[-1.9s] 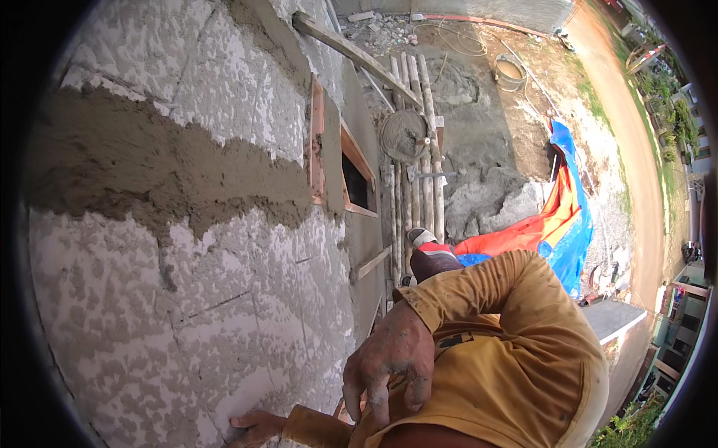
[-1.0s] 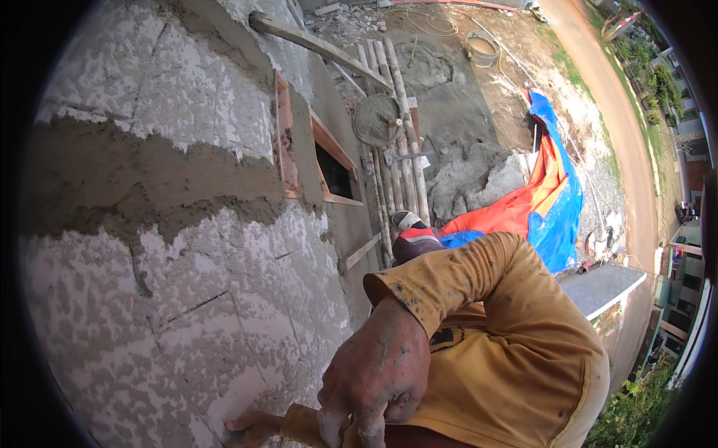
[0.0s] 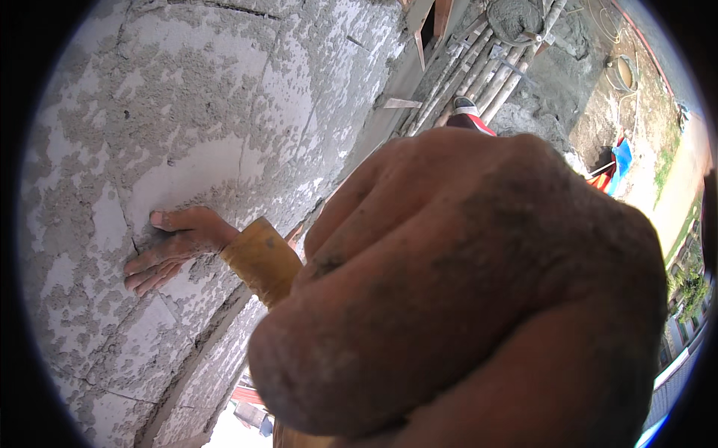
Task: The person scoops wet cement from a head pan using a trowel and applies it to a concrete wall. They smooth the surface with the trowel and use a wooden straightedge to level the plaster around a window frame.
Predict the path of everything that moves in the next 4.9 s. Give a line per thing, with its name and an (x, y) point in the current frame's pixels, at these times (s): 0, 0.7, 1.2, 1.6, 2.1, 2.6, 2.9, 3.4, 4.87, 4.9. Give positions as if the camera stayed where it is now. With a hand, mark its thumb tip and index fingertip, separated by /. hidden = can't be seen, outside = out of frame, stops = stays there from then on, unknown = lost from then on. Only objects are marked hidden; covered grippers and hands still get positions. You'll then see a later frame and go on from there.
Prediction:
right hand: (421, 327)/(377, 297) (377, 335)/(354, 306) (365, 156)/(364, 136) (252, 21)/outside (232, 39)/outside (237, 47)/outside (238, 34)/outside (216, 22)/outside (237, 58)/outside (234, 73)/outside

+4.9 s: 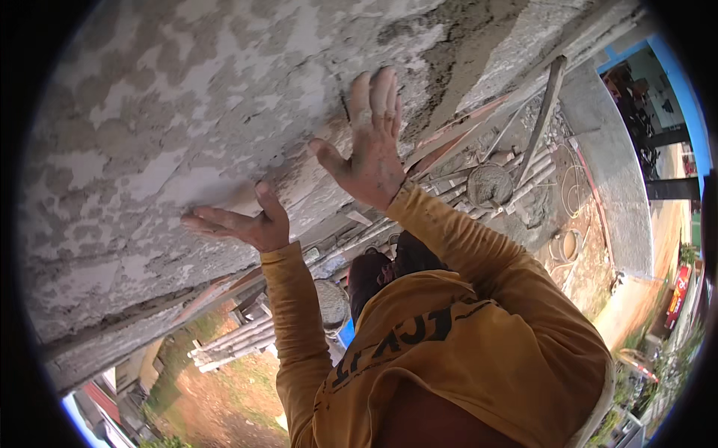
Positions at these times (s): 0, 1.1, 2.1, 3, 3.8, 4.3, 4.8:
steel trowel with wooden handle: hidden (500, 192) (440, 196) (343, 182) (346, 154) (371, 141) (379, 128)
wooden straightedge: (359, 217) (359, 217) (359, 217) (359, 217) (357, 222) (352, 221) (324, 238)
left hand: (273, 180)/(200, 199) (212, 186)/(165, 214) (258, 159)/(183, 190) (218, 264)/(182, 276) (363, 207)/(347, 206) (351, 210)/(335, 214) (314, 237)/(303, 246)
right hand: (324, 142)/(377, 76) (486, 202)/(495, 198) (466, 210)/(458, 202) (373, 185)/(371, 173) (374, 171)/(363, 159) (370, 158)/(377, 127) (378, 145)/(386, 117)

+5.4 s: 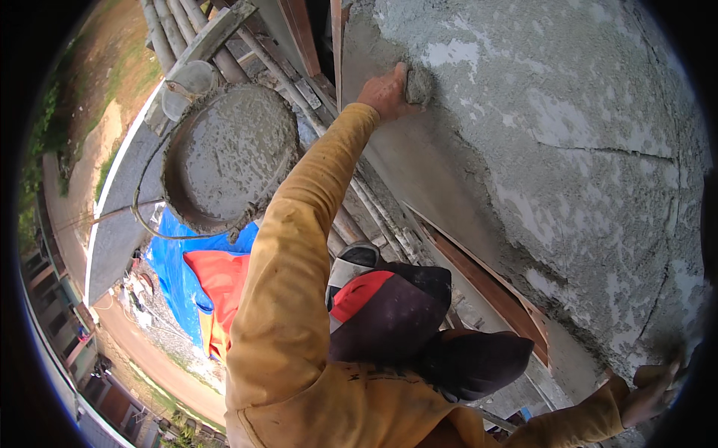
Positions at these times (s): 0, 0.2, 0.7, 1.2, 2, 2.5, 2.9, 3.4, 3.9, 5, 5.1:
steel trowel with wooden handle: hidden hidden hidden hidden hidden hidden hidden hidden hidden (308, 105) (292, 108)
round cement bucket with wire handle: (231, 158) (231, 158) (231, 158) (231, 158) (231, 158) (231, 158) (231, 158) (231, 158) (231, 158) (242, 150) (244, 146)
wooden straightedge: (413, 90) (414, 82) (345, 78) (320, 55) (337, 53) (338, 51) (330, 58) (329, 55) (331, 56) (286, 49) (286, 49)
left hand: (422, 107)/(405, 66) (427, 98)/(404, 66) (370, 51)/(346, 28) (334, 28)/(301, 11) (348, 35)/(321, 13) (346, 30)/(320, 11) (339, 29)/(310, 10) (336, 21)/(313, 5) (340, 26)/(308, 8) (158, 211)/(169, 201) (160, 207)/(172, 198)

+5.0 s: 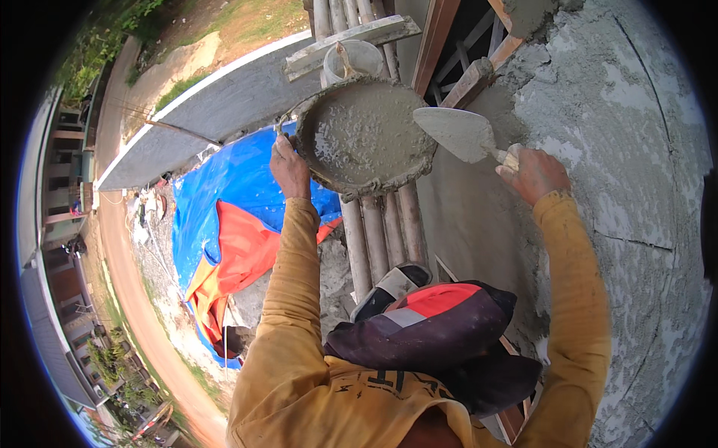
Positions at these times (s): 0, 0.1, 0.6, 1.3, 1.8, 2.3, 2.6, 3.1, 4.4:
steel trowel with wooden handle: (464, 136) (448, 130) (382, 129) (433, 120) (385, 144) (412, 198) (611, 210) (434, 106) (518, 130)
right hand: (502, 171)/(518, 160) (477, 158)/(492, 148) (420, 164)/(431, 141) (474, 138)/(490, 130) (423, 176)/(443, 169) (459, 234)/(461, 226) (607, 275)/(603, 268) (485, 140)/(496, 128) (557, 195)/(570, 176)

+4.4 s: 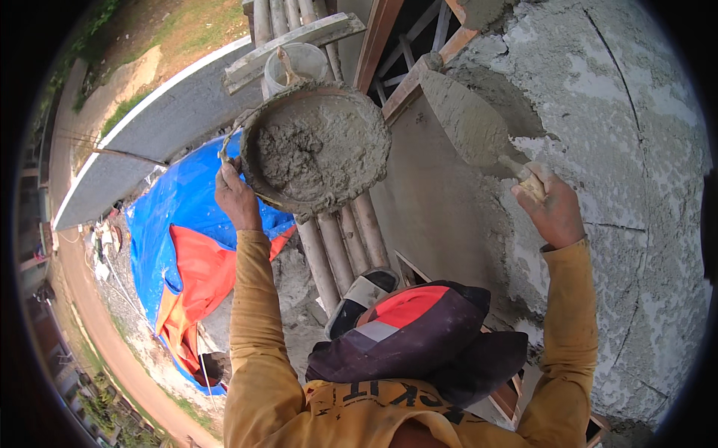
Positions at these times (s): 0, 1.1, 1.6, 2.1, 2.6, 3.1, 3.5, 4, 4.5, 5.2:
steel trowel with wooden handle: (473, 125) (332, 139) (484, 101) (320, 152) (389, 140) (397, 127) (339, 139) (447, 93) (373, 127) (336, 146)
right hand: (521, 188)/(532, 167) (426, 186)/(425, 167) (533, 175)/(543, 150) (355, 174)/(360, 157) (432, 175)/(422, 171) (461, 152)/(463, 131) (383, 165)/(386, 151) (478, 129)/(481, 131) (433, 141)/(437, 128) (398, 181)/(406, 160)

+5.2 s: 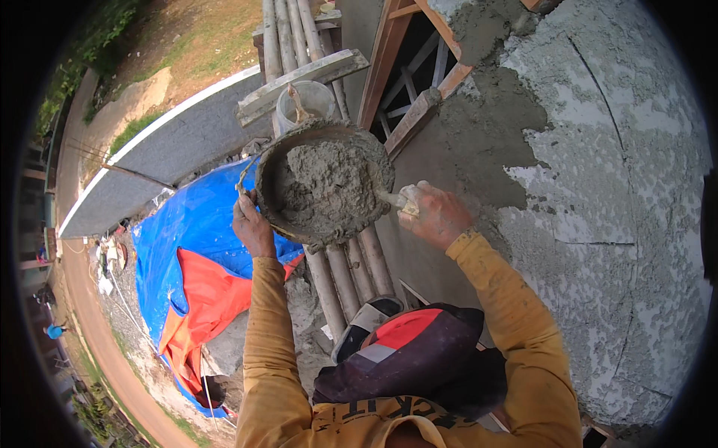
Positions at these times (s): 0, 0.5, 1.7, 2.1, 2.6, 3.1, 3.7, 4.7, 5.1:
steel trowel with wooden handle: (346, 183) (584, 96) (337, 215) (555, 215) (389, 158) (331, 190) (459, 204) (324, 188) (323, 174)
right hand: (402, 215)/(409, 195) (608, 153)/(600, 160) (423, 255)/(430, 231) (570, 277)/(562, 267) (448, 182)/(456, 168) (379, 216)/(384, 203) (532, 270)/(523, 256) (358, 202)/(362, 193) (396, 208)/(401, 184)

